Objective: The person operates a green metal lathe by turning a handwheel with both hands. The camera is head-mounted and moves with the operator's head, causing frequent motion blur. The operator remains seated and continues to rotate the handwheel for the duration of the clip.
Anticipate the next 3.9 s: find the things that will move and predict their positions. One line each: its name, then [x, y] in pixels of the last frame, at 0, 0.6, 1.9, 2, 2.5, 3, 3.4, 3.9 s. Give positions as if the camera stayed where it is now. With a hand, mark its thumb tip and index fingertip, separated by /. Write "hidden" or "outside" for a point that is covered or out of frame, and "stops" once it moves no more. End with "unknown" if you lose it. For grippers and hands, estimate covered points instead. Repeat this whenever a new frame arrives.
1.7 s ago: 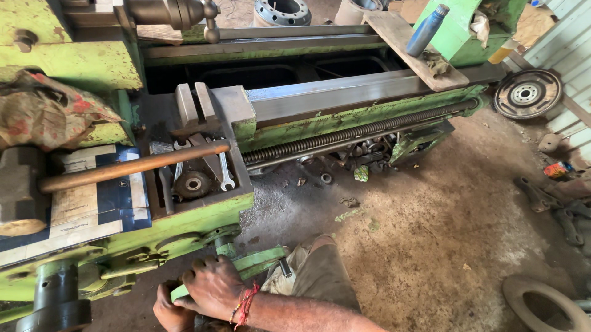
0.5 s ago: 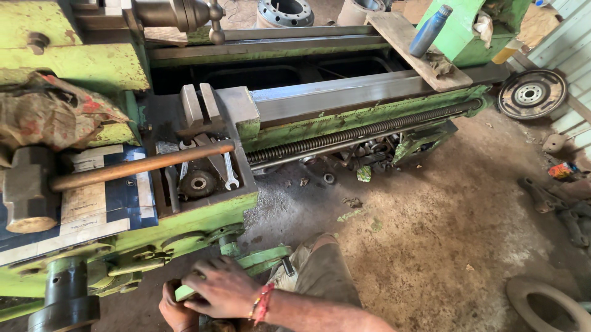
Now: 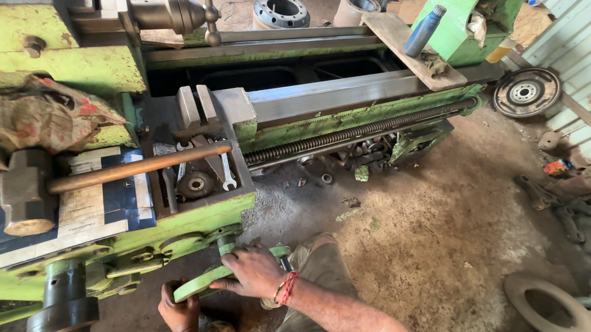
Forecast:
green lathe handwheel: [231, 273] [231, 271] [230, 271] [229, 271] [229, 271] [226, 271] [238, 265] [221, 265]
left hand: [187, 280]/[181, 286] [188, 280]/[180, 284] [186, 281]/[181, 284] [185, 280]/[180, 285] [186, 280]/[182, 285] [185, 275]/[181, 273] [183, 262]/[202, 241] [191, 256]/[171, 256]
right hand: [214, 291]/[229, 263] [212, 291]/[228, 262] [206, 293]/[222, 265] [206, 293]/[222, 265] [205, 294]/[220, 265] [199, 292]/[219, 269] [200, 264]/[205, 249] [195, 276]/[199, 247]

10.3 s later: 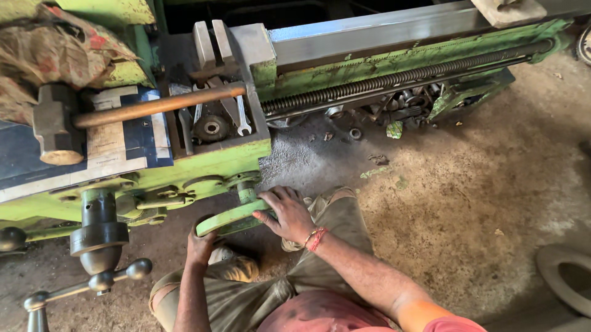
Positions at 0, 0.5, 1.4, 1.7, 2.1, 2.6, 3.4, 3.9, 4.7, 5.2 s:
right hand: [254, 215]/[261, 195] [253, 216]/[261, 195] [250, 216]/[259, 196] [249, 216]/[257, 197] [249, 218]/[258, 197] [247, 217]/[256, 196] [245, 219]/[254, 197] [243, 219]/[253, 197] stops

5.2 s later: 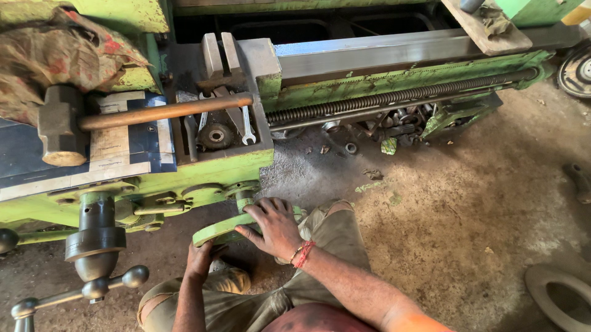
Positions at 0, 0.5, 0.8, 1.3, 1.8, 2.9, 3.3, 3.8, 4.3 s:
left hand: [211, 236]/[213, 229] [212, 238]/[214, 230] [212, 238]/[215, 230] [212, 237]/[217, 230] [212, 237]/[218, 230] [211, 236]/[214, 231] [211, 236]/[214, 228] [211, 233]/[213, 228] [223, 230]/[214, 221]
right hand: [237, 231]/[249, 209] [237, 231]/[247, 209] [236, 232]/[246, 208] [235, 233]/[245, 207] [234, 234]/[244, 208] [230, 235]/[239, 209] [243, 229]/[249, 204] [247, 227]/[257, 200] [244, 229]/[254, 201]

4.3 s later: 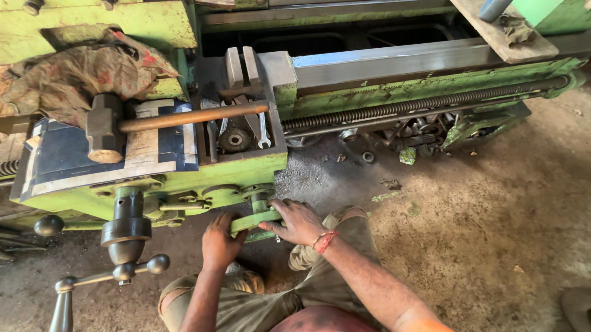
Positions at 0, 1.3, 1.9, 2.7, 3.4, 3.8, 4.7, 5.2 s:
left hand: [242, 228]/[235, 220] [238, 217]/[230, 226] [236, 218]/[229, 226] [235, 219]/[227, 227] stops

